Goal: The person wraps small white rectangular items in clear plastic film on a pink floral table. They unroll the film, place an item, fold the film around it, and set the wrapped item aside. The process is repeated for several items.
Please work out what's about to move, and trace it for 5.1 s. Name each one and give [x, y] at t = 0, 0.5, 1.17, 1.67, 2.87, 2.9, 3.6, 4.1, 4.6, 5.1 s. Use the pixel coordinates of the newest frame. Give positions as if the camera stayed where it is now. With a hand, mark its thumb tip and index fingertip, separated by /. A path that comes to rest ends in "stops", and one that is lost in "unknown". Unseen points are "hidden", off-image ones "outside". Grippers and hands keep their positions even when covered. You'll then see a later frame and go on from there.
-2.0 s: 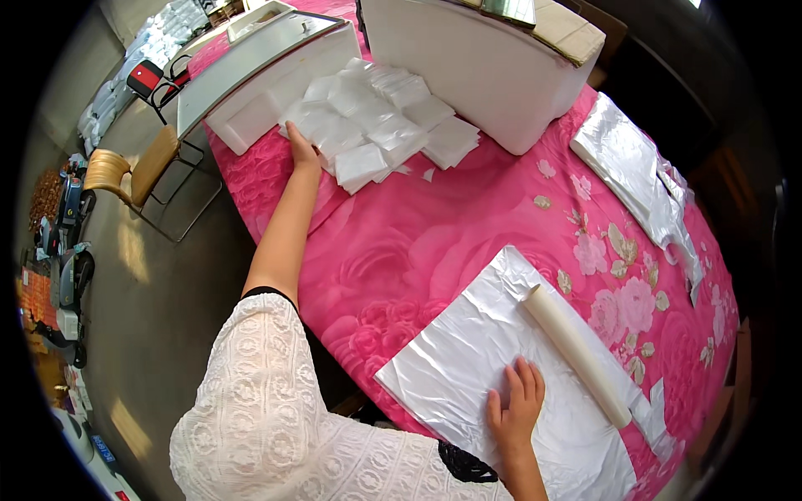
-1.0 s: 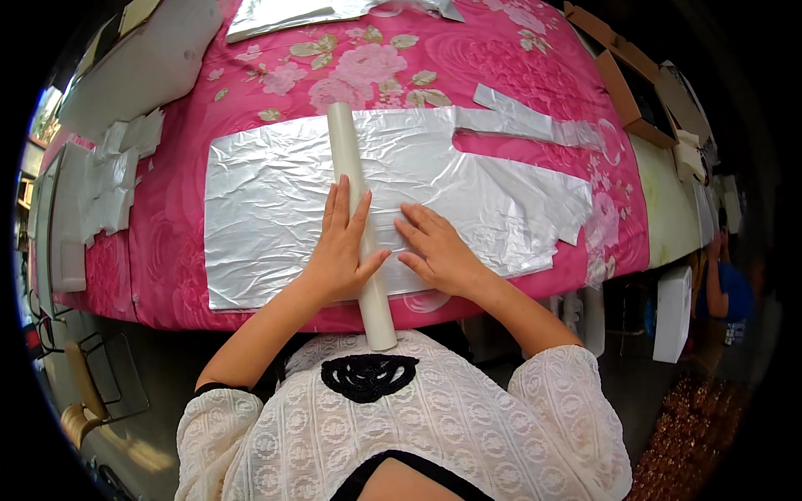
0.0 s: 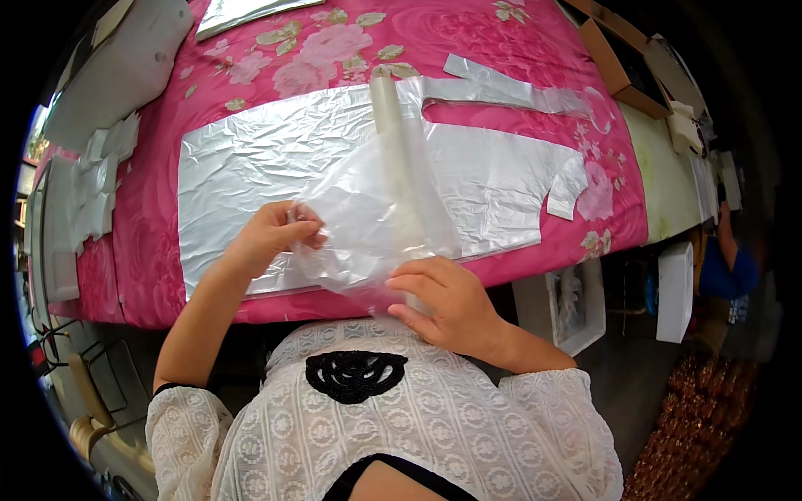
white plastic tube: [401, 194] [415, 199] [420, 200] [418, 200] [418, 200] [418, 200] [339, 221] [222, 246] [209, 220] [249, 196]
clear plastic bag: [357, 213] [318, 200] [314, 191] [312, 192] [339, 188] [339, 189] [307, 191] [235, 216] [239, 179] [284, 150]
left hand: [313, 224]/[317, 226] [236, 204]/[243, 179] [403, 227]/[401, 174] [414, 231]/[405, 177] [265, 226]/[221, 187] [266, 226]/[222, 188] [223, 239]/[184, 206] [233, 332]/[207, 307] [230, 322]/[243, 288] [248, 311]/[287, 275]
right hand: [397, 309]/[403, 280] [424, 312]/[443, 306] [416, 157]/[418, 153] [253, 205]/[251, 161] [498, 77]/[519, 56] [520, 78]/[542, 62] [286, 300]/[268, 281] [214, 263]/[194, 237] [171, 180]/[185, 166] [215, 190]/[228, 164]

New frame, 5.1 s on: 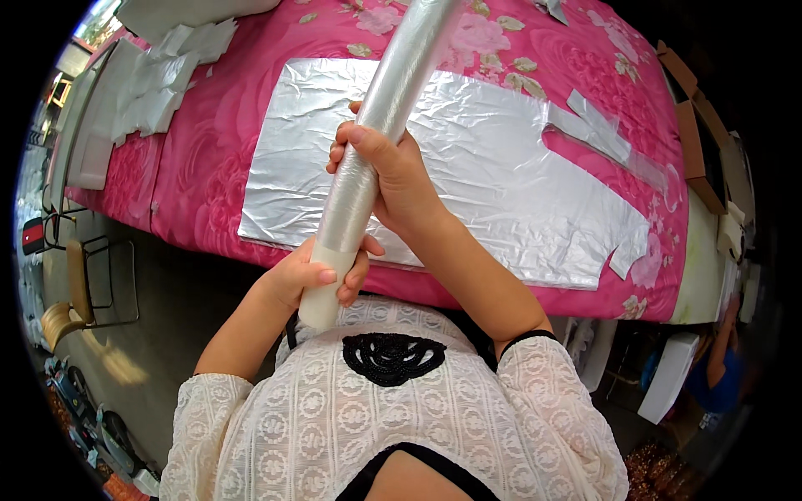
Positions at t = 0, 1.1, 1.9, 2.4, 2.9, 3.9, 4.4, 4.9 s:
white plastic tube: [368, 148] [352, 238] [381, 246] [419, 194] [422, 202] [451, 115] [489, 126] [455, 105]
clear plastic bag: [382, 113] [370, 209] [439, 167] [435, 160] [427, 163] [419, 180] [422, 184] [422, 186]
left hand: [337, 269]/[378, 243] [333, 296]/[337, 286] [315, 271]/[335, 235] [398, 289]/[421, 231] [415, 303]/[424, 237] [415, 304]/[433, 250] [420, 249]/[416, 191] [411, 296]/[435, 245]
right hand: [351, 128]/[355, 106] [424, 129]/[428, 135] [500, 91]/[500, 99] [477, 93]/[482, 90] [437, 219]/[431, 184] [463, 128]/[454, 101] [503, 147]/[502, 118] [465, 118]/[454, 91]

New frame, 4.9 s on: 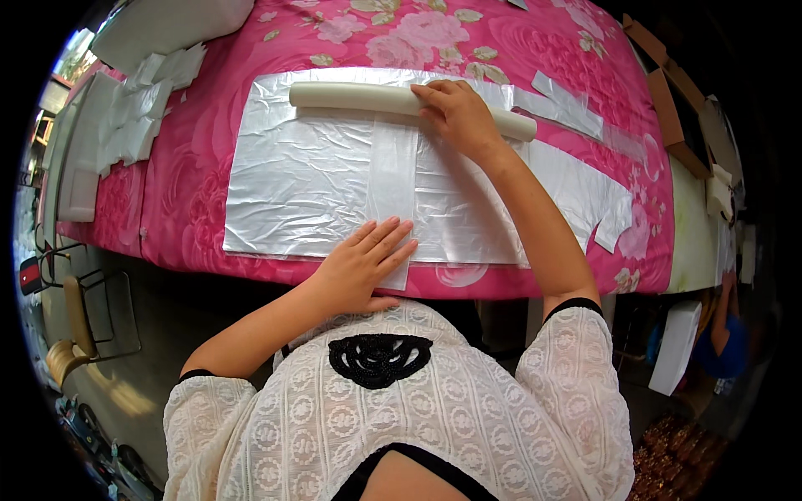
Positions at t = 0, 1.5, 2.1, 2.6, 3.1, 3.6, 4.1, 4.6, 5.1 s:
clear plastic bag: [393, 185] [395, 155] [393, 152] [396, 201] [391, 172] [399, 174] [398, 172] [310, 309] [294, 296]
left hand: [396, 294]/[413, 241] [389, 200]/[377, 148] [386, 206]/[392, 163] [380, 236]/[398, 206] [376, 181]/[357, 148] [411, 213]/[395, 155] [414, 208]/[379, 144] [309, 304]/[315, 295] [302, 305]/[301, 303]
right hand: [428, 113]/[415, 89] [409, 171]/[414, 182] [412, 184]/[404, 155] [424, 207]/[398, 194] [412, 175]/[415, 188] [409, 176]/[414, 191] [427, 188]/[435, 173] [331, 206]/[338, 163] [302, 288]/[289, 264]

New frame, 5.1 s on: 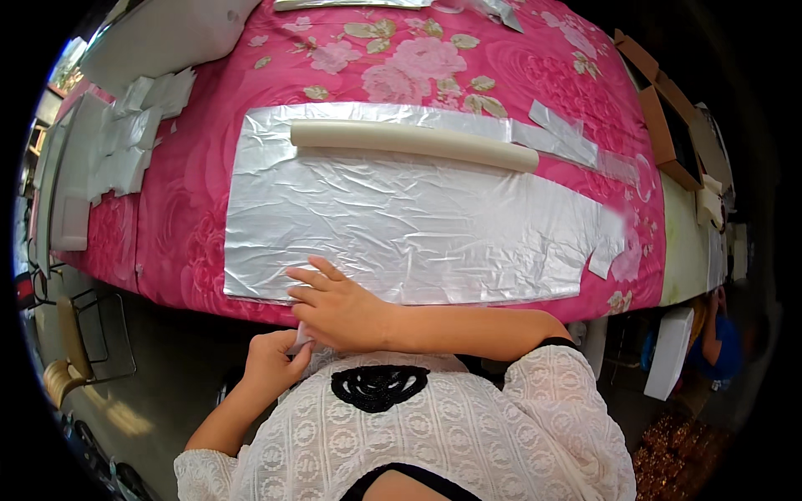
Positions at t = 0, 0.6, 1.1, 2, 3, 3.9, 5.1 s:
white plastic tube: [416, 140] [416, 140] [416, 140] [454, 230] [471, 242] [483, 244] [485, 244]
clear plastic bag: [301, 338] [271, 110] [272, 74] stops
clear plastic bag: [414, 213] [414, 213] [414, 213] [414, 213] [414, 213] [414, 213] [453, 229]
left hand: [308, 344]/[307, 343] [265, 114]/[266, 100] [265, 72]/[262, 49] [444, 269]/[472, 222] [481, 264]/[493, 203] [493, 275]/[508, 222] [499, 277]/[507, 234]
right hand: [309, 330]/[295, 308] [358, 246]/[355, 231] [411, 196]/[416, 154] [539, 165]/[544, 151] [592, 247]/[610, 236] [619, 239]/[620, 234] [626, 243]/[628, 243]

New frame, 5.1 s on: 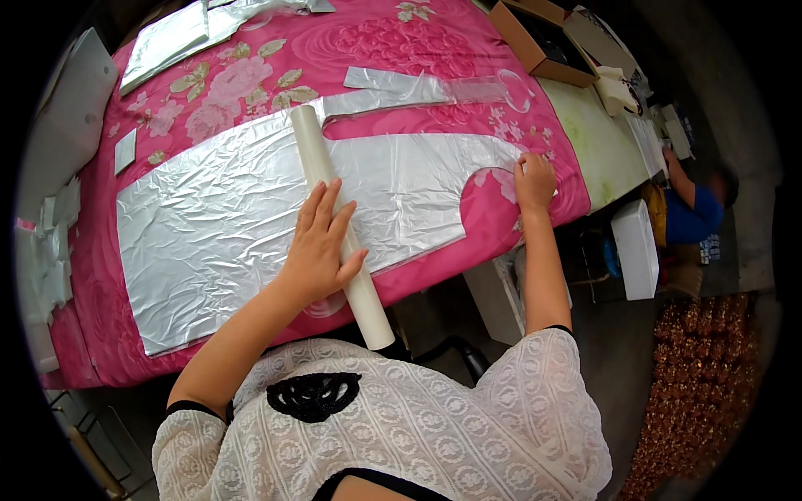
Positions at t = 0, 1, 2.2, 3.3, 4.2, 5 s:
white plastic tube: [336, 225] [338, 226] [341, 224] [341, 224] [350, 218] [199, 275]
clear plastic bag: [326, 223] [269, 238] [263, 229] [243, 228] [251, 225] [204, 237]
left hand: [360, 253]/[350, 207] [189, 272]/[189, 265] [323, 235]/[305, 186] [324, 234]/[308, 188] [170, 305]/[175, 293] [180, 371]/[174, 356]
right hand: [520, 162]/[522, 160] [362, 319]/[383, 281] [363, 246]/[372, 252] [239, 90]/[235, 86] [359, 255]/[342, 210] [204, 291]/[177, 263]

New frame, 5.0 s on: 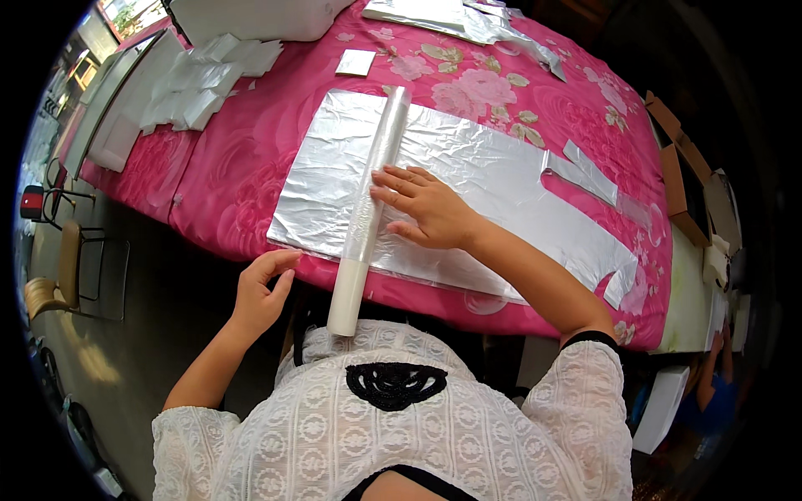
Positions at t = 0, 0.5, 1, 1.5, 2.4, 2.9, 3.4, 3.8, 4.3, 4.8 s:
white plastic tube: [370, 209] [324, 202] [481, 147] [525, 159] [515, 182] [480, 201] [504, 225] [484, 241] [462, 249] [440, 250]
clear plastic bag: [357, 182] [327, 180] [503, 132] [558, 138] [543, 166] [514, 185] [537, 206] [519, 223] [497, 232] [473, 236]
left hand: [290, 273]/[297, 257] [321, 291]/[310, 262] [436, 227]/[436, 211] [507, 246]/[491, 223] [498, 236]/[486, 235] [468, 232]/[456, 243] [483, 258]/[473, 265] [458, 282]/[449, 279] [439, 288]/[432, 284] [412, 289]/[411, 281]
right hand: [388, 225]/[375, 186] [301, 184]/[321, 129] [490, 113]/[478, 114] [545, 132]/[535, 130] [519, 164]/[519, 156] [530, 146]/[522, 144] [631, 152]/[624, 144] [602, 153]/[591, 159] [574, 177]/[566, 187] [550, 189]/[545, 195]

